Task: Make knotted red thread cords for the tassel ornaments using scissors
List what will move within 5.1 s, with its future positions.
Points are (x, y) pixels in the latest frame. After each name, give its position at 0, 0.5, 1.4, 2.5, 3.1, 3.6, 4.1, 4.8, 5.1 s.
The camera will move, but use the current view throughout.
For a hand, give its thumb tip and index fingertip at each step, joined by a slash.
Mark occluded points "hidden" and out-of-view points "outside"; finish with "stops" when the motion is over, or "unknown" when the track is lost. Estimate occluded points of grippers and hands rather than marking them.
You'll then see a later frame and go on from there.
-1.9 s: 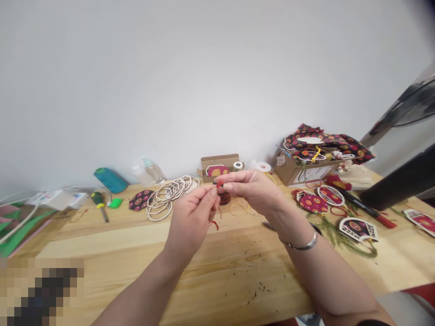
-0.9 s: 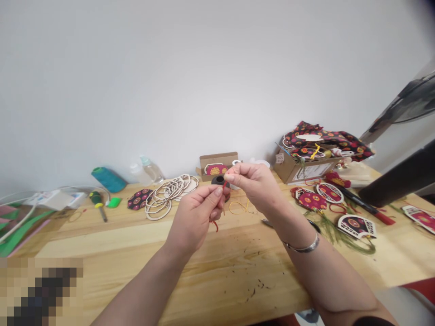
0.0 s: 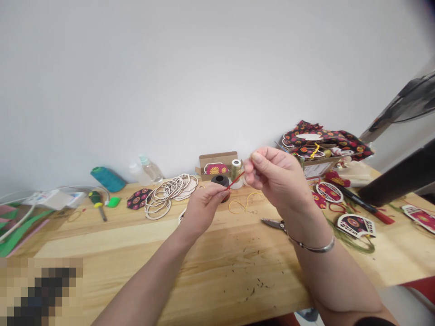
red thread cord: (235, 180) (236, 191) (217, 211) (216, 188) (204, 223) (201, 222) (199, 238) (201, 265) (199, 264)
black scissors: (280, 225) (280, 225) (280, 225) (280, 225) (280, 225) (280, 225) (285, 229) (288, 242) (263, 270)
left hand: (231, 191)/(235, 196) (233, 193)/(241, 209) (215, 183)/(218, 185) (221, 189)/(222, 198) (219, 188)/(222, 194) (212, 183)/(215, 190) (213, 194)/(214, 200) (216, 217)/(216, 223) (214, 219)/(217, 227)
right hand: (249, 152)/(252, 164) (235, 164)/(238, 172) (229, 236)/(218, 247) (231, 184)/(211, 172) (217, 178)/(205, 176) (222, 146)/(218, 145) (295, 226)/(283, 223) (286, 250)/(284, 238) (261, 271)/(254, 272)

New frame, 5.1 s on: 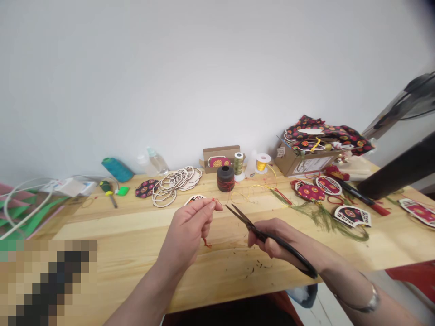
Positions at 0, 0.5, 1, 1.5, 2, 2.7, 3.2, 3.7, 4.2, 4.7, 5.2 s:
red thread cord: (205, 240) (204, 235) (203, 228) (201, 215) (206, 203) (206, 194) (207, 193) (209, 198) (208, 199) (209, 199) (211, 203)
black scissors: (262, 235) (244, 215) (244, 207) (264, 236) (269, 226) stops
left hand: (218, 202)/(220, 210) (218, 198)/(222, 208) (213, 190)/(216, 199) (201, 169)/(204, 179) (197, 164)/(212, 164) (203, 163)/(213, 163) (212, 159)/(210, 169) (216, 165)/(216, 177) (214, 166)/(215, 180) (217, 168)/(223, 180) (219, 172)/(225, 183)
right hand: (260, 244)/(254, 250) (238, 227)/(241, 235) (240, 223)/(255, 231) (280, 243)/(277, 241) (242, 237)/(239, 240) (211, 172)/(215, 179) (211, 163)/(214, 171) (215, 167)/(213, 173) (214, 165)/(213, 165) (213, 162)/(218, 170) (218, 169)/(213, 168)

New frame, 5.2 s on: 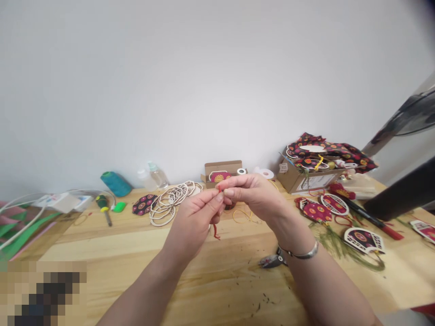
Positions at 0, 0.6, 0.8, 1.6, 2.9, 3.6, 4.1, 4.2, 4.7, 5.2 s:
red thread cord: (215, 229) (219, 238) (221, 234) (219, 207) (200, 209) (196, 240) (222, 236) (224, 238) (248, 196) (238, 202)
left hand: (224, 194)/(230, 205) (233, 205)/(240, 211) (228, 195)/(237, 206) (220, 190)/(223, 189) (162, 207)/(169, 222) (144, 253)/(142, 261) (231, 202)/(232, 223) (233, 203)/(232, 225) (247, 211)/(255, 215) (240, 200)/(250, 217)
right hand: (223, 192)/(218, 189) (229, 200)/(230, 201) (224, 188)/(229, 195) (223, 181)/(211, 181) (231, 162)/(229, 167) (247, 230)/(235, 241) (229, 198)/(223, 195) (230, 202)/(227, 198) (246, 178)/(251, 184) (239, 188)/(236, 198)

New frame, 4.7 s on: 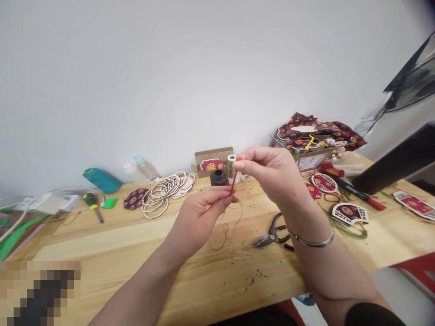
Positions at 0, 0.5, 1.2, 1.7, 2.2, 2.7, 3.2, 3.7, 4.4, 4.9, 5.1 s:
red thread cord: (234, 181) (223, 188) (209, 213) (209, 234) (204, 227) (204, 231) (187, 233) (181, 226) (189, 232) stops
black scissors: (273, 236) (273, 236) (273, 236) (273, 236) (273, 236) (275, 235) (273, 237) (244, 198) (241, 212) stops
left hand: (234, 196)/(243, 199) (223, 185)/(237, 202) (217, 182)/(220, 187) (220, 189)/(223, 194) (216, 189)/(221, 194) (214, 189)/(221, 194) (204, 188)/(210, 198) (198, 184)/(203, 193) (208, 196)/(212, 206) stops
right hand: (230, 163)/(236, 168) (224, 173)/(221, 183) unknown

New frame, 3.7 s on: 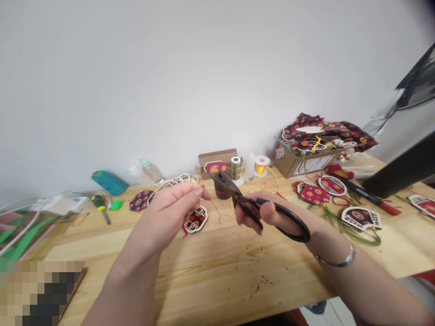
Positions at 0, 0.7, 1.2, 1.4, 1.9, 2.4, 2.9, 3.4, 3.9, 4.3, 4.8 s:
red thread cord: (185, 230) (192, 236) (194, 235) (194, 235) (194, 233) (207, 232) (199, 227) (202, 226) (207, 228) (204, 228) (208, 231)
black scissors: (248, 204) (246, 218) (246, 215) (246, 214) (251, 209) (251, 216) (271, 234) stops
left hand: (202, 188)/(206, 196) (212, 199)/(215, 210) (212, 198)/(214, 210) (212, 198)/(214, 210) (207, 193)/(212, 202) (212, 184)/(214, 194) (200, 177)/(201, 187) (202, 177)/(205, 188) (205, 178)/(207, 188) (212, 182)/(215, 196) (218, 187)/(222, 206)
right hand: (268, 214)/(244, 228) (254, 233)/(242, 240) (236, 238)/(244, 236) (236, 239)/(246, 236) (244, 235)/(250, 232) (247, 242)/(253, 238) (286, 242)/(281, 242) (222, 186)/(220, 176) (209, 186)/(210, 185) (214, 195)/(217, 202) (216, 187)/(220, 192)

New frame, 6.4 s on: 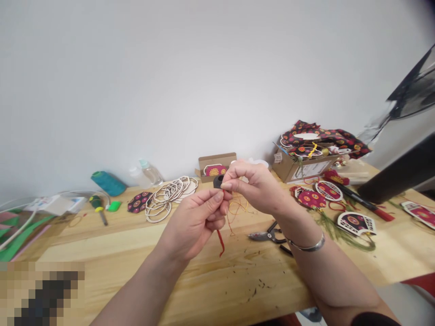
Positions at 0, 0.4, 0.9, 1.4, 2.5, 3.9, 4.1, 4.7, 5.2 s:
red thread cord: (220, 235) (214, 204) (221, 206) (197, 184) (218, 207) (199, 231) (201, 232) (205, 241) (204, 236)
black scissors: (272, 235) (272, 235) (272, 235) (272, 235) (272, 235) (273, 233) (274, 234) (257, 185) (262, 160)
left hand: (229, 193)/(229, 201) (221, 190)/(224, 192) (209, 182)/(216, 184) (184, 173)/(189, 177) (207, 182)/(216, 176) (216, 189)/(220, 193) (215, 189)/(220, 192) (225, 199)/(231, 205) (221, 197)/(224, 204)
right hand: (221, 181)/(228, 194) (220, 178)/(218, 184) (209, 192)/(200, 195) (210, 190)/(212, 200) (220, 197)/(221, 208) (291, 234)/(277, 234) (293, 237)/(279, 237) (241, 207)/(252, 199) (245, 174)/(255, 170)

